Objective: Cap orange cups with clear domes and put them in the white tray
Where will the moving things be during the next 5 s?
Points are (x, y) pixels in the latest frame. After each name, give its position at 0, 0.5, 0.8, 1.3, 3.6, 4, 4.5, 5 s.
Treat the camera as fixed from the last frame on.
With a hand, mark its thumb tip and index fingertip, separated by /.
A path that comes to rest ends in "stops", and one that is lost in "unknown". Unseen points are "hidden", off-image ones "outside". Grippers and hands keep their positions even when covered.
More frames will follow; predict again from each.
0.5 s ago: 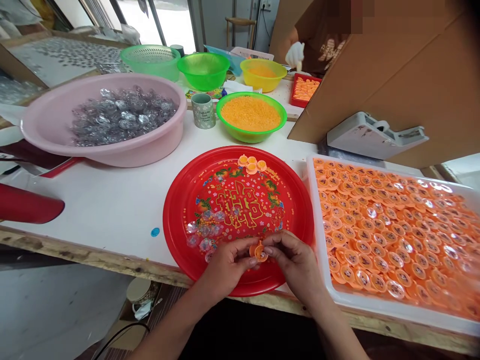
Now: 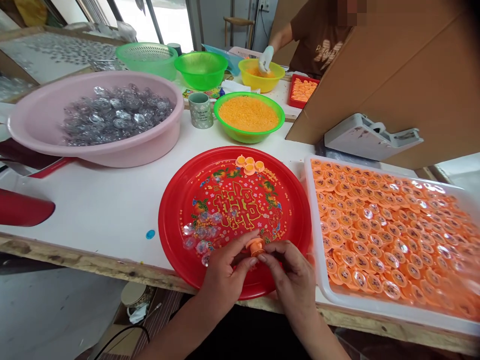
orange cup: (249, 169) (249, 169) (249, 169) (249, 169) (249, 167) (216, 204) (226, 229) (240, 237)
clear plastic dome: hidden hidden hidden hidden hidden hidden (248, 234) (256, 244)
left hand: (256, 256)/(260, 234) (261, 258)/(262, 241) (262, 254)/(262, 238) (261, 253)/(259, 240) (254, 166)/(248, 166) (222, 203)/(220, 195) (230, 233)/(231, 223) (245, 243)/(246, 231)
right hand: (264, 252)/(263, 251) (266, 253)/(264, 255) (267, 252)/(265, 254) (269, 251)/(267, 241) unknown

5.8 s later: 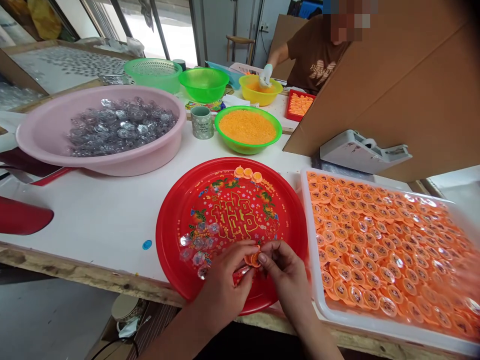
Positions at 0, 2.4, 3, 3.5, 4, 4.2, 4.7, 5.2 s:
orange cup: (239, 172) (239, 172) (239, 172) (239, 172) (236, 173) (239, 172) (212, 213) (229, 219)
right hand: (258, 254)/(261, 257) (463, 195)/(463, 198) unknown

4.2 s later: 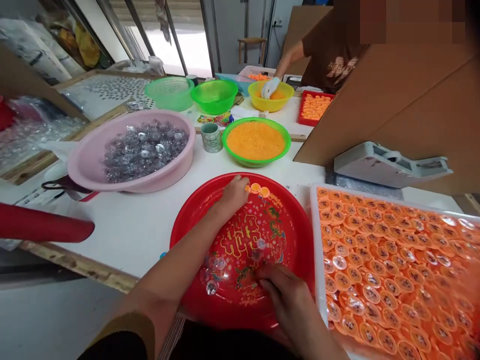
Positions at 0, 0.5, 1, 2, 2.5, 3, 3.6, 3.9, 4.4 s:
orange cup: (246, 186) (224, 226) (239, 236) (249, 248) (258, 257) (259, 261) (259, 270) (262, 268) (264, 273)
clear plastic dome: hidden hidden (242, 282) (262, 260) (267, 259) (259, 260) (256, 264) (259, 261) (261, 261)
left hand: (251, 189)/(249, 185) (220, 232)/(217, 234) (233, 240)/(226, 240) (255, 251)/(259, 237) (263, 262)/(262, 251) (254, 256)/(257, 251) (262, 260)/(266, 261) (259, 261)/(268, 254) (269, 278)/(271, 260)
right hand: (267, 278)/(256, 283) (217, 298)/(205, 303) (251, 287)/(245, 281) (264, 262)/(266, 263) (269, 257)/(270, 260) (265, 262)/(263, 264) (264, 267)/(261, 270) (267, 268)/(264, 270) (271, 269)/(271, 271)

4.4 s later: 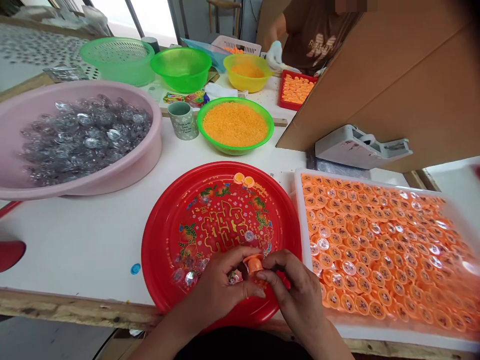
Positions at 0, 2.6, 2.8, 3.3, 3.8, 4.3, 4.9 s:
orange cup: (239, 178) (239, 178) (239, 178) (225, 202) (207, 233) (239, 250) (251, 242)
clear plastic dome: hidden hidden hidden hidden (231, 280) (254, 266) (267, 256)

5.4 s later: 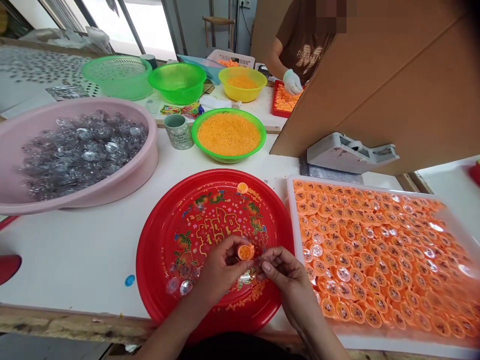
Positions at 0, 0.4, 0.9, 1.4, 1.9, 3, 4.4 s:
orange cup: (246, 252) (255, 256) (263, 254) (264, 254) (260, 252) (255, 252) (252, 254)
clear plastic dome: (257, 263) (257, 256) (263, 254) (263, 254) (259, 250) (255, 251) (252, 252)
left hand: (254, 261)/(253, 247) (258, 267)/(262, 246) (256, 266)/(267, 249) (256, 265)/(270, 254) (257, 262)/(262, 250) (254, 262)/(261, 255) (254, 261)/(254, 248)

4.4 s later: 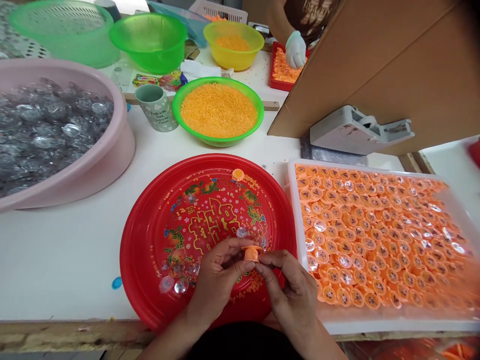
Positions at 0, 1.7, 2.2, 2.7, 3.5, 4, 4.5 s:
orange cup: (251, 254) (472, 203) hidden hidden hidden hidden hidden
orange cup: (238, 175) (238, 175) (238, 175) (237, 176) (215, 249) (235, 251) (239, 251)
clear plastic dome: (251, 250) (473, 201) hidden hidden hidden hidden hidden
clear plastic dome: hidden hidden hidden hidden (237, 252) (249, 264) (255, 259)
right hand: (264, 263)/(259, 264) (471, 192)/(456, 195) unknown

